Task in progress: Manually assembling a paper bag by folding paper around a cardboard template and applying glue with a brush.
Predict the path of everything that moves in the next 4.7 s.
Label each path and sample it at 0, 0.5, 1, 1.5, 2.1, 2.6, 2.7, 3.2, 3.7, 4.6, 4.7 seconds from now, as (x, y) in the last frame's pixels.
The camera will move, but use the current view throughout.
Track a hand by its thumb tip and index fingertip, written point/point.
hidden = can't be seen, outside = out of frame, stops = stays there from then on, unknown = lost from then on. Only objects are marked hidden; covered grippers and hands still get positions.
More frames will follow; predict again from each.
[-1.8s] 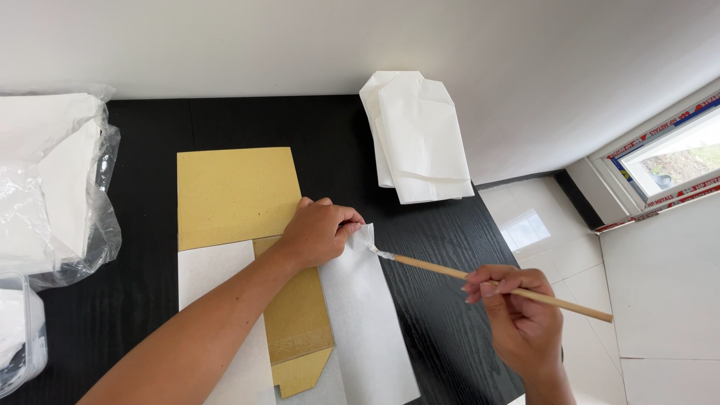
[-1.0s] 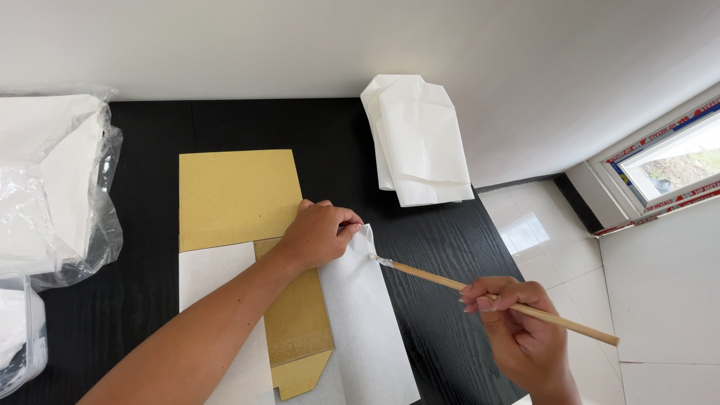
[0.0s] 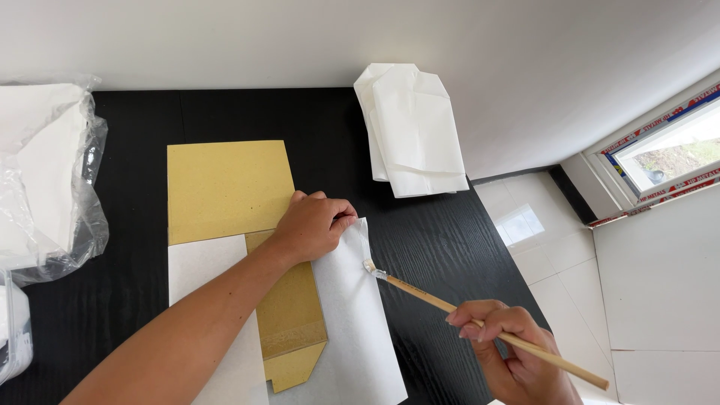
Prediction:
wooden-handled glue brush: (481, 322) (473, 362) (492, 357) (465, 370) outside (501, 403) (493, 397) outside outside outside outside
white paper sheet: (327, 318) (328, 317) (330, 317) (326, 316) (314, 319) stops
right hand: (479, 331)/(482, 339) (496, 403)/(493, 400) (545, 404)/(520, 376) (492, 399)/(488, 394) outside outside outside outside outside outside outside

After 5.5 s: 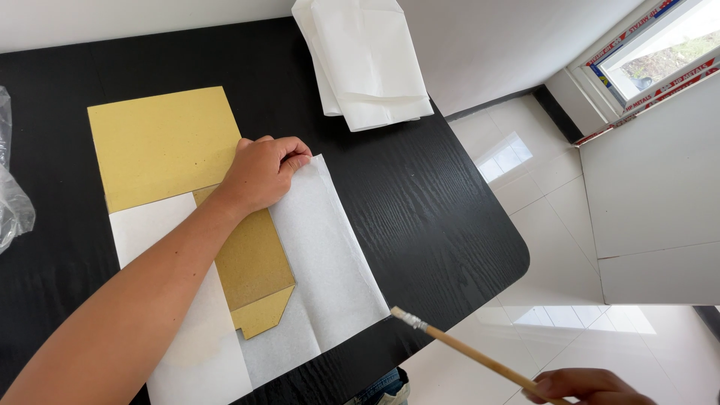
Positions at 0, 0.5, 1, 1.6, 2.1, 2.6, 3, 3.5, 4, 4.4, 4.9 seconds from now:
wooden-handled glue brush: (495, 367) (528, 342) (346, 301) outside outside outside stops
white paper sheet: (295, 268) (300, 268) (303, 243) (303, 243) (303, 243) (303, 243) (254, 274) (252, 283) (259, 277) (265, 273) (271, 270)
left hand: (306, 156)/(310, 165) (305, 154)/(313, 163) (168, 40)/(231, 71) outside/(136, 403) outside (179, 385)/(179, 355) (216, 281)/(193, 242) (253, 296)/(220, 234) (258, 295)/(212, 232) (201, 279)/(198, 226) (207, 278)/(189, 232)
right hand: outside outside/(617, 402) unknown

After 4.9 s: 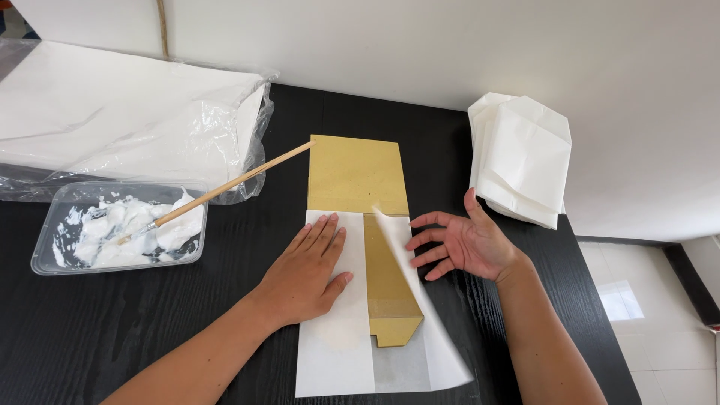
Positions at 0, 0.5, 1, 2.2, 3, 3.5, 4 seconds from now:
left hand: (348, 275)/(344, 236) (335, 266)/(343, 229) (335, 266)/(344, 229) (351, 286)/(342, 234) (366, 286)/(346, 229) (360, 276)/(348, 232) (357, 273)/(348, 231)
right hand: (475, 186)/(411, 227) (411, 227)/(407, 211) (393, 225)/(390, 216) (383, 217)/(381, 216) (402, 206)/(400, 202) (391, 404)/(414, 336) (428, 359)/(429, 350)

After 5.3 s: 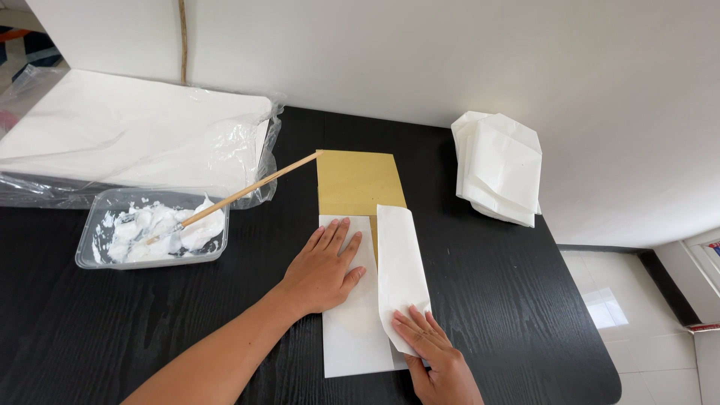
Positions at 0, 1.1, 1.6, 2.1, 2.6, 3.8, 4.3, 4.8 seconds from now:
left hand: (364, 269)/(360, 233) (361, 267)/(360, 239) (360, 268)/(360, 240) (361, 269)/(361, 238) (363, 269)/(359, 234) (360, 274)/(358, 251) (365, 269)/(363, 248) (389, 359)/(374, 347)
right hand: (409, 351)/(394, 319) (405, 223)/(400, 221) (430, 222)/(435, 216) (433, 230)/(425, 212) (413, 262)/(418, 232) (414, 229)/(409, 220) (401, 240)/(397, 222) (399, 234)/(394, 221)

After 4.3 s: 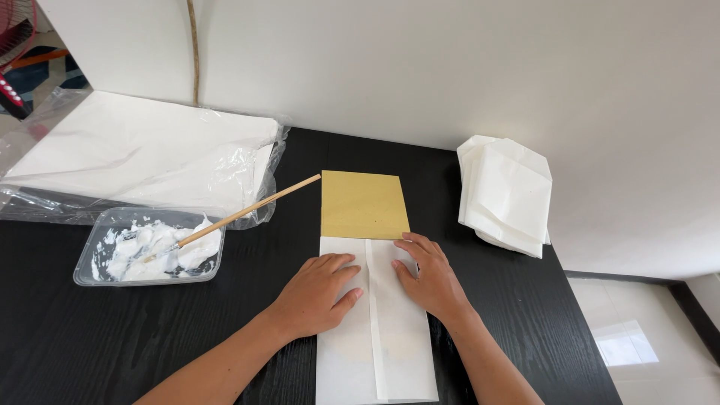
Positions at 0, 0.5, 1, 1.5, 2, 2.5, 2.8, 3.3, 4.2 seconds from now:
left hand: (358, 293)/(358, 270) (375, 391)/(363, 376) (386, 381)/(399, 376) (379, 389)/(393, 383) (369, 399)/(380, 389) (343, 351)/(352, 317) (357, 355)/(365, 329) (369, 281)/(379, 259) (369, 278)/(373, 250)
right hand: (397, 264)/(395, 245) (396, 258)/(392, 243) (395, 256)/(392, 244) (394, 253)/(392, 239) (386, 245)/(392, 238) (386, 241)/(394, 237) (388, 245)/(392, 235) (376, 325)/(366, 288) outside/(375, 390)

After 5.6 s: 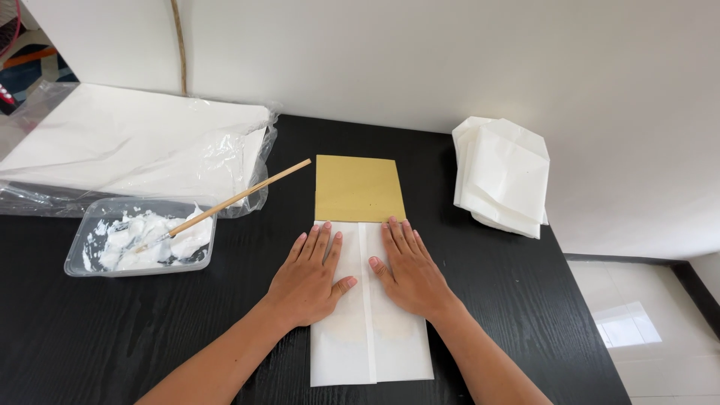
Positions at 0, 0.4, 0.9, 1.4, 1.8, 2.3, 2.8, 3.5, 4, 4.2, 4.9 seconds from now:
white paper sheet: (367, 299) (366, 298) (368, 293) (361, 295) (345, 273) (345, 253) (344, 252) (340, 255) (344, 252) stops
yellow cardboard template: (359, 204) (359, 204) (359, 204) (359, 204) (344, 189) (341, 170) stops
left hand: (357, 278)/(339, 240) (352, 276)/(338, 241) (355, 282)/(341, 244) (346, 283)/(335, 245) (319, 262)/(320, 241) (329, 278)/(330, 235) (309, 349)/(331, 239) (326, 335)/(327, 242) (337, 325)/(339, 267) (334, 321)/(341, 268) (337, 294)/(337, 263)
right hand: (368, 260)/(383, 231) (372, 258)/(387, 229) (371, 260)/(385, 234) (373, 304)/(388, 265) (349, 293)/(373, 251) (352, 263)/(371, 232) (350, 276)/(367, 226) (338, 303)/(350, 237) (375, 315)/(349, 268) (372, 300)/(345, 261) (390, 292)/(361, 246)

